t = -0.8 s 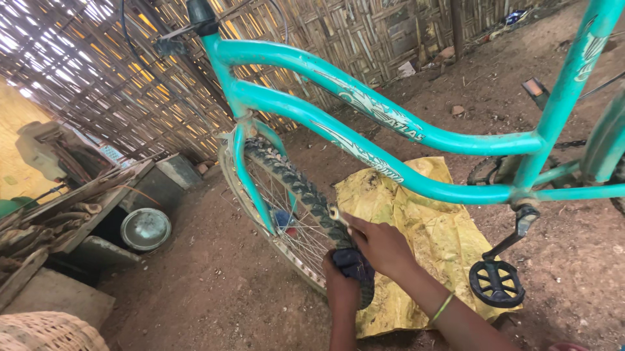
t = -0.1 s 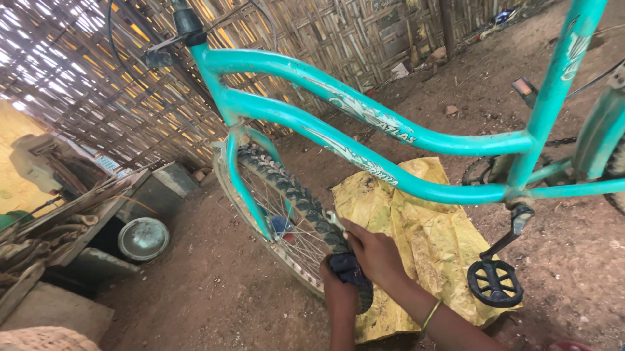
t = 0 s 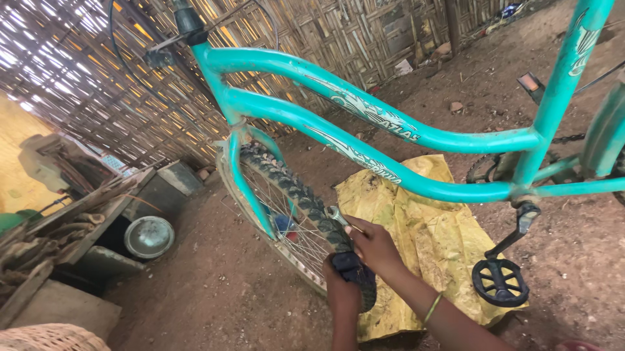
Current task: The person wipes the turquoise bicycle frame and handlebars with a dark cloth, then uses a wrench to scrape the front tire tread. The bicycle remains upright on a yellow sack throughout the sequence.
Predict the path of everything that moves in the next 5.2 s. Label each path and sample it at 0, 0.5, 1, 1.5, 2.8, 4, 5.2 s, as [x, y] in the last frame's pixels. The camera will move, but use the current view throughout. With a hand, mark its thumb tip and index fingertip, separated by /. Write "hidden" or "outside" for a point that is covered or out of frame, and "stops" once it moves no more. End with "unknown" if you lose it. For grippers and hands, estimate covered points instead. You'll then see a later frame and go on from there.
small metal wrench: [340, 218] [341, 220] [359, 217] [338, 220] [339, 217] [350, 196] [348, 193]
right hand: [349, 232]/[343, 218] [352, 233]/[344, 215] [377, 230]/[369, 219] [352, 234]/[343, 220] [358, 227]/[343, 214] [367, 224]/[355, 200] [373, 220]/[365, 202]

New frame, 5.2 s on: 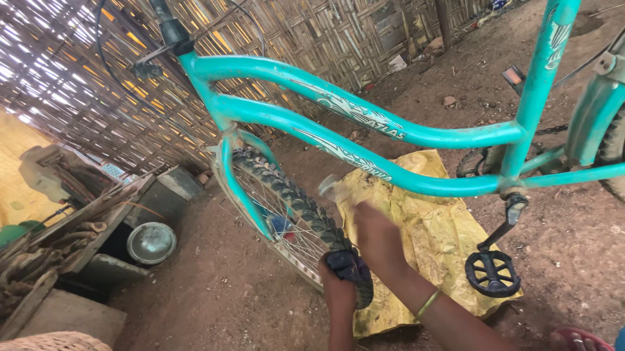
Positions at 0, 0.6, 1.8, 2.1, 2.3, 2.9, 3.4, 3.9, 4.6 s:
dark cloth: [345, 264] [343, 264] [342, 266] [343, 266] [342, 265] [321, 282] [293, 265] [279, 176] [331, 260]
small metal wrench: [338, 193] [335, 226] [334, 222] [336, 209] [332, 223] [346, 227] [394, 184] [353, 199] [371, 205]
left hand: [352, 267]/[332, 251] [348, 270]/[331, 251] [346, 280]/[330, 253] [350, 277]/[330, 253] [351, 273]/[331, 252] [312, 285]/[303, 274] [281, 258]/[265, 249] [281, 188]/[260, 161] [321, 269]/[322, 245]
right hand: [364, 218]/[355, 200] [361, 237]/[343, 214] [342, 230]/[336, 224] [347, 222]/[339, 215] [349, 239]/[342, 226] [368, 238]/[355, 220] [403, 200]/[396, 183] [358, 207]/[353, 196] [375, 213]/[369, 200]

